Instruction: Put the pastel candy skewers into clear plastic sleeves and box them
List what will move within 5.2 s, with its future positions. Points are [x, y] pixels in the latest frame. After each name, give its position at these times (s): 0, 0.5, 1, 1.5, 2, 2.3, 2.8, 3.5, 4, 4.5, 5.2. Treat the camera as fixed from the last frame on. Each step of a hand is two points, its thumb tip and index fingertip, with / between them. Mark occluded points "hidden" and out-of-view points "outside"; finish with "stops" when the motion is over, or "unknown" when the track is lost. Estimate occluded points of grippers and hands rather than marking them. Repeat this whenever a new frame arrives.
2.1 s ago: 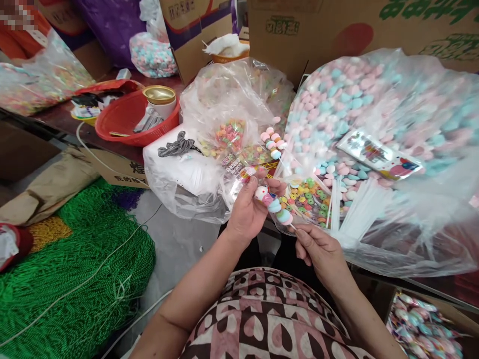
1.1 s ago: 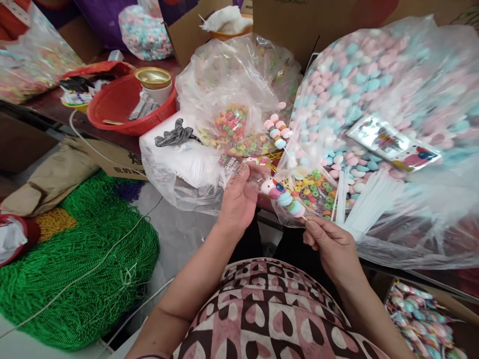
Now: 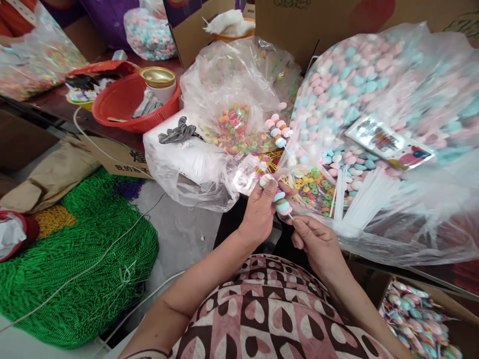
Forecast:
blue and pink candy skewer: [278, 197] [273, 190] [285, 221] [284, 222] [285, 223] [285, 223] [289, 222] [292, 224] [291, 222] [291, 222] [298, 224]
clear printed plastic sleeve: [259, 168] [261, 164] [285, 192] [288, 192] [288, 194] [291, 195] [298, 199] [304, 203] [298, 201] [298, 201] [304, 202]
left hand: [276, 176]/[278, 178] [277, 182]/[279, 184] [292, 212]/[296, 219] [288, 211]/[294, 230] [293, 219]/[294, 223] [295, 222]/[292, 222] [294, 223]/[294, 226] [298, 223]/[296, 224] [298, 221]/[286, 217] [297, 225]/[287, 216] [297, 225]/[298, 215]
right hand: [292, 219]/[284, 221] [297, 215]/[288, 211] unknown

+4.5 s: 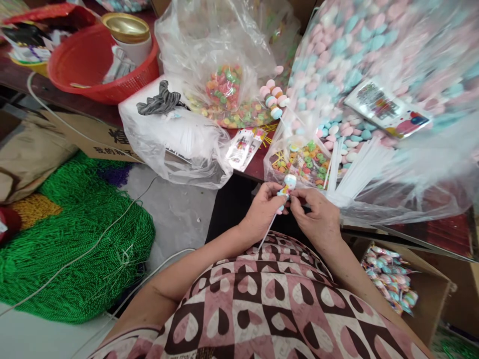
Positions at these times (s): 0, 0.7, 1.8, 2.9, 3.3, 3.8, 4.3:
blue and pink candy skewer: [284, 194] [292, 197] [288, 197] [287, 197] [287, 196] [289, 192] [282, 165]
clear printed plastic sleeve: [292, 174] [299, 174] [298, 176] [295, 175] [294, 175] [301, 174] [290, 130]
left hand: [290, 196]/[281, 190] [291, 196]/[292, 187] [288, 200]/[287, 189] [292, 198]/[285, 185] [289, 197]/[283, 185] [290, 195]/[284, 188] [282, 171]/[272, 158]
right hand: [295, 196]/[290, 196] [301, 199]/[298, 200] [293, 199]/[293, 194] [297, 197]/[291, 194] [296, 197]/[291, 194] [295, 199]/[290, 196] [274, 201]/[270, 197]

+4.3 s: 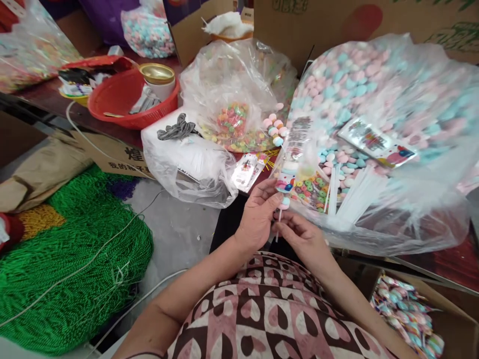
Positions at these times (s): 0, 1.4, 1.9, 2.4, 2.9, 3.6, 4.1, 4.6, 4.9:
blue and pink candy skewer: [285, 189] [272, 182] [275, 190] [276, 187] [277, 186] [269, 188] [311, 197] [310, 194] [273, 167]
clear printed plastic sleeve: [292, 160] [264, 169] [269, 179] [271, 178] [273, 177] [266, 179] [314, 193] [313, 192] [274, 165]
left hand: [285, 195]/[276, 182] [284, 187]/[288, 185] [283, 182]/[286, 183] [286, 192]/[287, 198] [271, 183]/[280, 183] [284, 190]/[287, 200] [309, 216]/[300, 227] [299, 207]/[291, 218] [272, 185]/[271, 199]
right hand: [278, 223]/[274, 218] [285, 208]/[275, 206] [284, 212]/[276, 209] [288, 210]/[279, 211] [288, 209]/[280, 213] [284, 215]/[282, 227] [299, 203]/[288, 203] [299, 197]/[301, 193] [323, 176]/[316, 174]

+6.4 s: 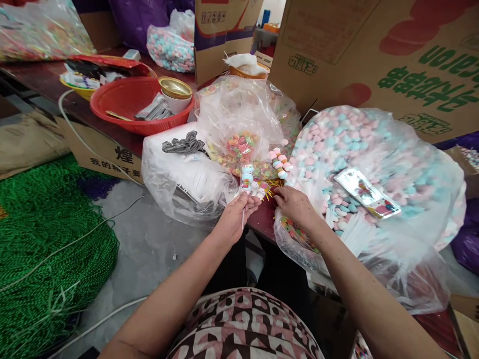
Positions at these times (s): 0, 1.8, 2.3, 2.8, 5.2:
blue and pink candy skewer: [248, 176] hidden [290, 198] [295, 199] [268, 223]
clear printed plastic sleeve: [248, 174] hidden [291, 196] [295, 197] [267, 220]
gold twist tie: hidden [273, 207] [270, 214] [283, 219] [281, 253]
right hand: [278, 195]/[274, 194] [276, 214]/[272, 211] [279, 218]/[280, 224] [281, 219]/[281, 223] [283, 247]/[278, 249]

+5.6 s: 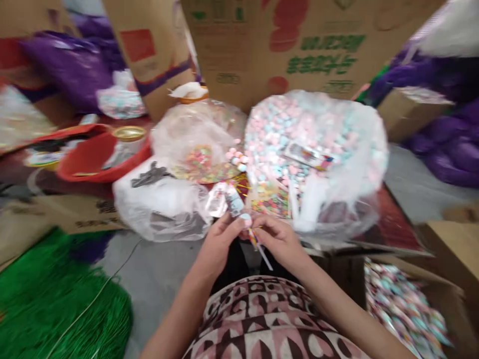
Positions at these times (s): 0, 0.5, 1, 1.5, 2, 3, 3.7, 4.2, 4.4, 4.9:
blue and pink candy skewer: [240, 210] [328, 242] [406, 317] hidden hidden hidden hidden hidden hidden hidden
clear printed plastic sleeve: [239, 207] [328, 239] [405, 314] hidden hidden hidden hidden hidden hidden hidden
clear printed plastic sleeve: hidden hidden hidden [217, 192] [220, 196] [256, 199] [251, 205] [219, 195] [212, 191] [209, 192]
left hand: [249, 217]/[249, 212] [303, 255]/[299, 231] [292, 244]/[296, 239] [236, 196]/[239, 203] [217, 189]/[215, 191] [250, 210]/[249, 213] [242, 209]/[242, 222] [207, 197]/[212, 211] [202, 198]/[208, 209] [202, 199]/[209, 207]
right hand: [251, 226]/[251, 233] [337, 249]/[327, 247] [420, 300]/[421, 312] [331, 265]/[322, 256] [292, 259]/[284, 255] [263, 199]/[265, 202] [260, 202]/[264, 211] [249, 170]/[249, 176] [253, 165]/[254, 164] [256, 160]/[258, 170]

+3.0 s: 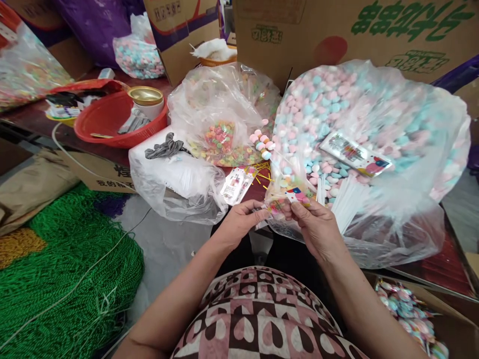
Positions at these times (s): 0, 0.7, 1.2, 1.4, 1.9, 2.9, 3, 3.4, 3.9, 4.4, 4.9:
clear printed plastic sleeve: [284, 200] [275, 206] [239, 187] [232, 181] [229, 182] [252, 202] [252, 206] [254, 213] [244, 197] [248, 197] [263, 186]
pink and white candy skewer: [264, 140] [264, 140] [264, 140] [264, 140] [272, 140] [291, 205] [289, 209] [275, 215] [267, 204] [252, 193] [264, 182]
left hand: [271, 211]/[268, 211] [261, 207]/[258, 220] [225, 187]/[227, 201] [220, 187]/[223, 198] [218, 187]/[224, 196] [234, 190]/[234, 202] [237, 192]/[237, 204] [250, 199]/[252, 208] [244, 191]/[251, 176] [260, 186]/[262, 189] [280, 206]/[277, 220]
right hand: [292, 201]/[290, 203] [285, 203]/[285, 212] [278, 162]/[274, 168] [279, 156]/[280, 154] [285, 150]/[283, 161] [331, 218]/[325, 213] [329, 219]/[323, 214] [310, 227]/[305, 226] [295, 224]/[289, 224] [281, 233]/[272, 230] [280, 228]/[272, 232]

